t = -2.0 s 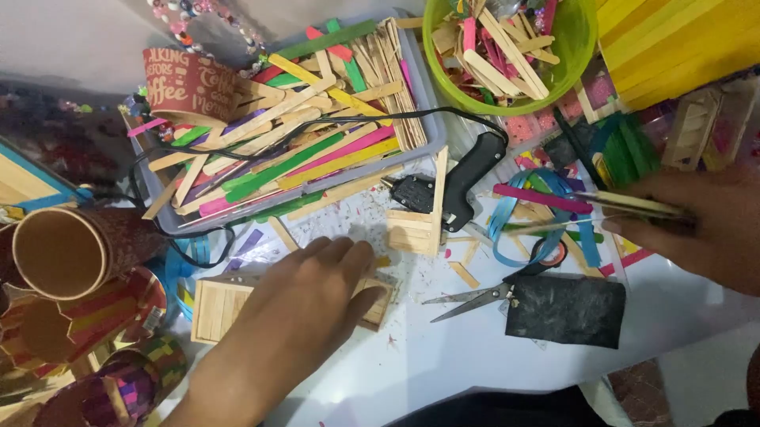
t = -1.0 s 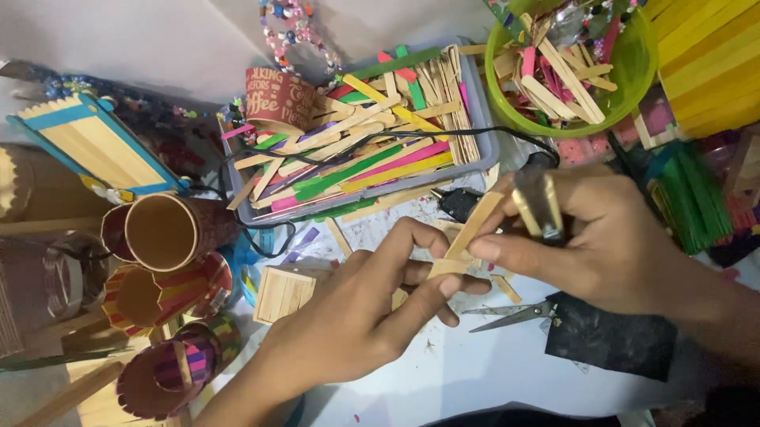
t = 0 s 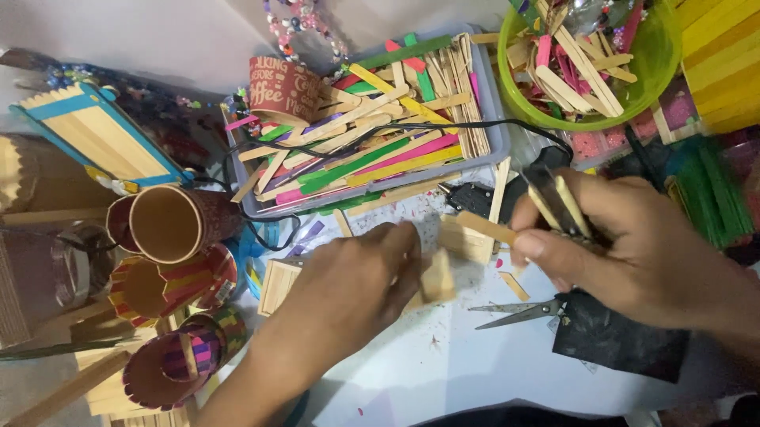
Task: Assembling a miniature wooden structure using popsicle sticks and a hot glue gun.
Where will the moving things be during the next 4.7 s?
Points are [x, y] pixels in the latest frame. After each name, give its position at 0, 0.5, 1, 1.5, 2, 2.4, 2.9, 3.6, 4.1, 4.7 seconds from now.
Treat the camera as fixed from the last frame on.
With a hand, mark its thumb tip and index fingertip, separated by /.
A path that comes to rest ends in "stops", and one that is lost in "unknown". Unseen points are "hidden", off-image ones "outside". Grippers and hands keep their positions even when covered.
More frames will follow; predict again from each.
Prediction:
small open popsicle-stick box: [432, 280] [486, 222] [473, 220] [472, 225] [479, 226] [485, 224] [486, 232] [485, 231] [502, 222] [479, 229]
utility knife with wooden sides: [557, 204] [612, 192] [617, 194] [616, 185] [608, 177] [602, 169] [591, 174] [589, 176] [620, 172] [592, 186]
small slatted panel with a long stick: [494, 230] [560, 238] [558, 235] [560, 235] [567, 236] [573, 234] [572, 236] [571, 235] [583, 232] [565, 245]
left hand: [420, 263]/[400, 259] [448, 249]/[433, 211] [435, 243]/[414, 203] [434, 248]/[431, 216] [444, 252]/[443, 216] [460, 260]/[450, 218] [461, 254]/[463, 227] [446, 250]/[463, 219] [449, 261]/[441, 237] [462, 251]/[453, 236]
right hand: [526, 241]/[515, 241] [512, 239]/[554, 212] [527, 238]/[535, 216] [532, 240]/[535, 213] [524, 248]/[536, 220] [529, 244]/[546, 214] [525, 253]/[542, 223] [520, 245]/[540, 218] [538, 238]/[556, 212] [520, 247]/[539, 225]

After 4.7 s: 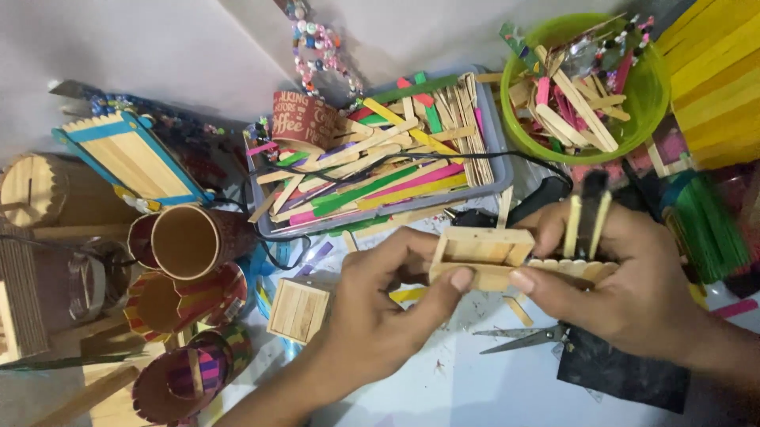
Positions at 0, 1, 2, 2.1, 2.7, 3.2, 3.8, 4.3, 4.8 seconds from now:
small open popsicle-stick box: [482, 255] [467, 253] [458, 239] [460, 240] [476, 252] [487, 254] [487, 266] [489, 270] [491, 284]
utility knife with wooden sides: [588, 217] [582, 226] [588, 307] [598, 304] [599, 234] [583, 231] [572, 245] [576, 229] [576, 244]
small slatted panel with a long stick: [564, 272] [552, 264] [535, 271] [538, 272] [555, 270] [560, 267] [494, 295] [477, 329] [464, 345]
left hand: [466, 275]/[458, 260] [450, 270]/[437, 266] [436, 250]/[441, 234] [440, 255]/[440, 242] [458, 269]/[461, 248] [456, 270]/[484, 241] [473, 291]/[464, 245] [484, 289]/[477, 276] [490, 298]/[495, 273]
right hand: [521, 273]/[539, 253] [529, 265]/[529, 253] [515, 304]/[510, 260] [521, 316]/[515, 262] [518, 279]/[524, 268] [519, 274]/[508, 249] [506, 292]/[500, 284] [514, 273]/[508, 240] [507, 268]/[507, 259]

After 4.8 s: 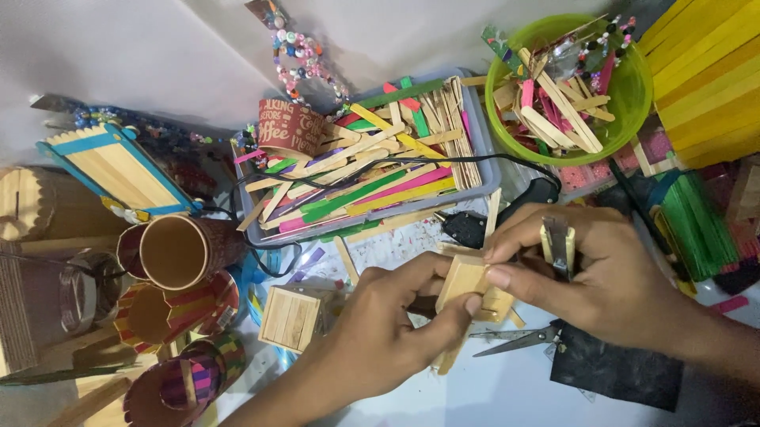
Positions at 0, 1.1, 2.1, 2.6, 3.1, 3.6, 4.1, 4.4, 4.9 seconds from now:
small open popsicle-stick box: [477, 288] [435, 303] [384, 320] [397, 313] [438, 291] [411, 265] [409, 263] [396, 246] [430, 253]
black hot glue gun: [493, 222] [493, 222] [493, 222] [493, 222] [493, 222] [493, 222] [486, 238] [501, 265] [592, 236]
utility knife with wooden sides: [558, 247] [460, 316] stops
small slatted panel with a long stick: [450, 350] hidden [369, 377] [396, 363] [416, 353] [409, 296] [410, 325] stops
small slatted panel with a long stick: [461, 249] [437, 256] [400, 273] [374, 286] stops
left hand: [475, 303]/[481, 276] [420, 315]/[451, 289] [373, 341]/[387, 291] [388, 329]/[416, 273] [444, 313]/[445, 270] [403, 269]/[400, 244] [389, 267]/[410, 241] [380, 262]/[392, 221] [430, 302]/[422, 214]
right hand: [493, 271]/[493, 262] [548, 234]/[492, 215] [509, 302]/[500, 301] [491, 257]/[475, 227] [458, 290]/[455, 262] [470, 344]/[477, 345] [538, 224]/[482, 207] [544, 246]/[487, 238] [579, 271]/[567, 253]

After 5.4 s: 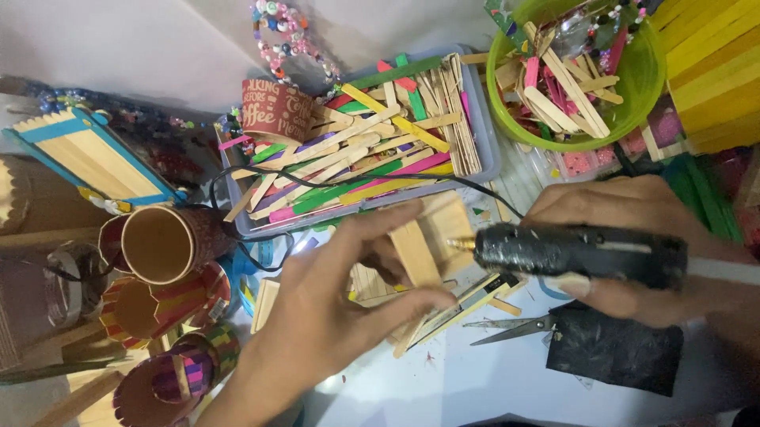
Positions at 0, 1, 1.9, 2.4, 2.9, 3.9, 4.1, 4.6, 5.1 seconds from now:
small open popsicle-stick box: [432, 241] [448, 291] stops
black hot glue gun: [576, 255] [579, 248] [541, 174] [488, 183] [469, 203] [511, 247] [520, 242] [518, 236] [525, 258]
short plain wooden stick piece: [570, 283] [589, 308] [576, 315] [495, 252] [509, 306] [525, 241] [530, 244] [540, 234] [547, 236]
left hand: [441, 309]/[409, 207] [559, 339]/[562, 298] [530, 311]/[523, 297] [459, 261]/[446, 259] [457, 293]/[426, 263] [481, 298]/[479, 251] [480, 300]/[479, 271] [472, 301]/[475, 272] [476, 317]/[478, 289]
right hand: [560, 280]/[520, 240] [557, 281]/[545, 228] [561, 209]/[532, 179] [532, 253]/[475, 229] [539, 321]/[516, 308] [590, 271]/[554, 239] [598, 276]/[559, 240] [601, 255]/[571, 226] [594, 269]/[569, 228]

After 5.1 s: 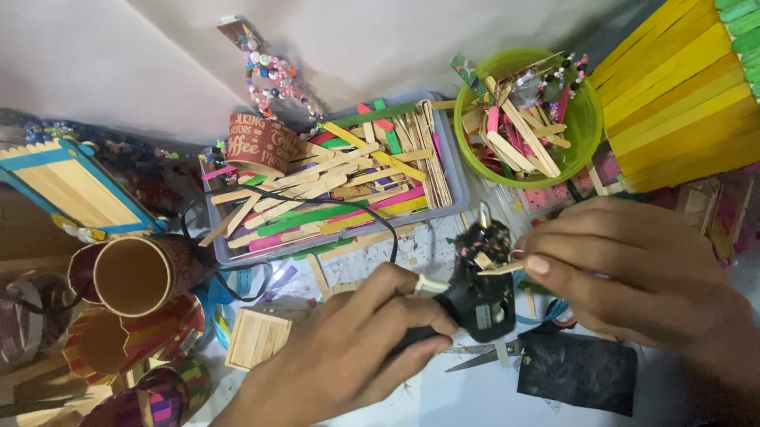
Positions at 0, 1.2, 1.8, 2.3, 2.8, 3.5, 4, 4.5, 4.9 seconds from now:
black hot glue gun: [479, 291] [489, 309] [465, 292] [480, 333] [464, 317] [431, 244] [460, 234] [392, 211] [411, 214]
short plain wooden stick piece: [502, 269] [533, 235] [541, 273] [524, 299] [602, 253] hidden hidden hidden hidden
left hand: [440, 345]/[443, 319] [437, 350]/[444, 339] [415, 332]/[422, 322] [412, 363]/[428, 360] [400, 350]/[411, 347] [375, 312]/[386, 300] [432, 309]/[392, 314] [390, 300]/[344, 309] [396, 302]/[356, 307]
right hand: [543, 299]/[519, 262] [566, 275]/[555, 236] [567, 301]/[563, 269] [544, 324]/[543, 276] [611, 277]/[621, 237] [491, 270]/[480, 248] [481, 330]/[454, 272] [473, 291]/[454, 292] [499, 255]/[497, 238]

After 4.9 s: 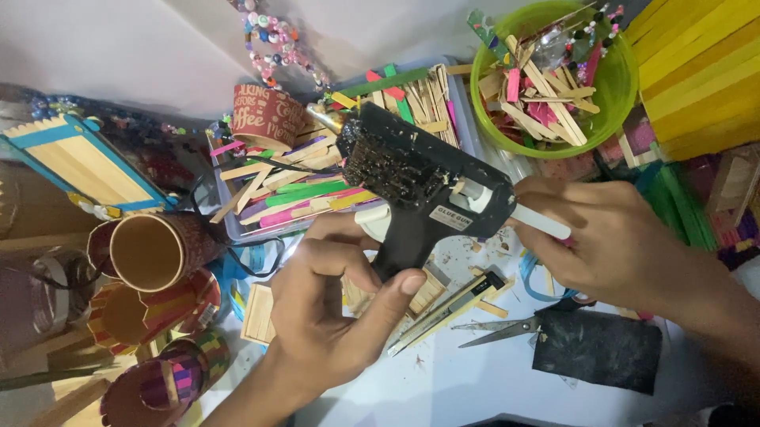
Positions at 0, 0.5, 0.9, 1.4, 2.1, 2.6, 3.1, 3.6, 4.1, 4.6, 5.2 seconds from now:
small open popsicle-stick box: [425, 289] [425, 289] [422, 289] [419, 289] [410, 270] [414, 242] [439, 265] [444, 267] stops
black hot glue gun: [423, 184] [432, 192] [467, 205] [648, 198] [616, 208] [592, 253] [578, 294] [579, 297] [586, 295] [580, 301] [582, 301]
left hand: [407, 276]/[366, 281] [415, 277]/[372, 281] [452, 297]/[397, 286] [434, 284]/[395, 296] [410, 279]/[396, 238] [391, 263]/[394, 212] [430, 309]/[403, 265] [442, 327]/[405, 268] [444, 331]/[406, 271] stops
right hand: [517, 229]/[515, 212] [541, 203]/[521, 200] [517, 298]/[505, 184] [654, 274]/[544, 207] [557, 224]/[552, 166] [549, 265]/[530, 211] [559, 297]/[522, 253] [567, 327]/[518, 263] [573, 302]/[525, 268] [570, 294]/[526, 273] [571, 286]/[531, 279]

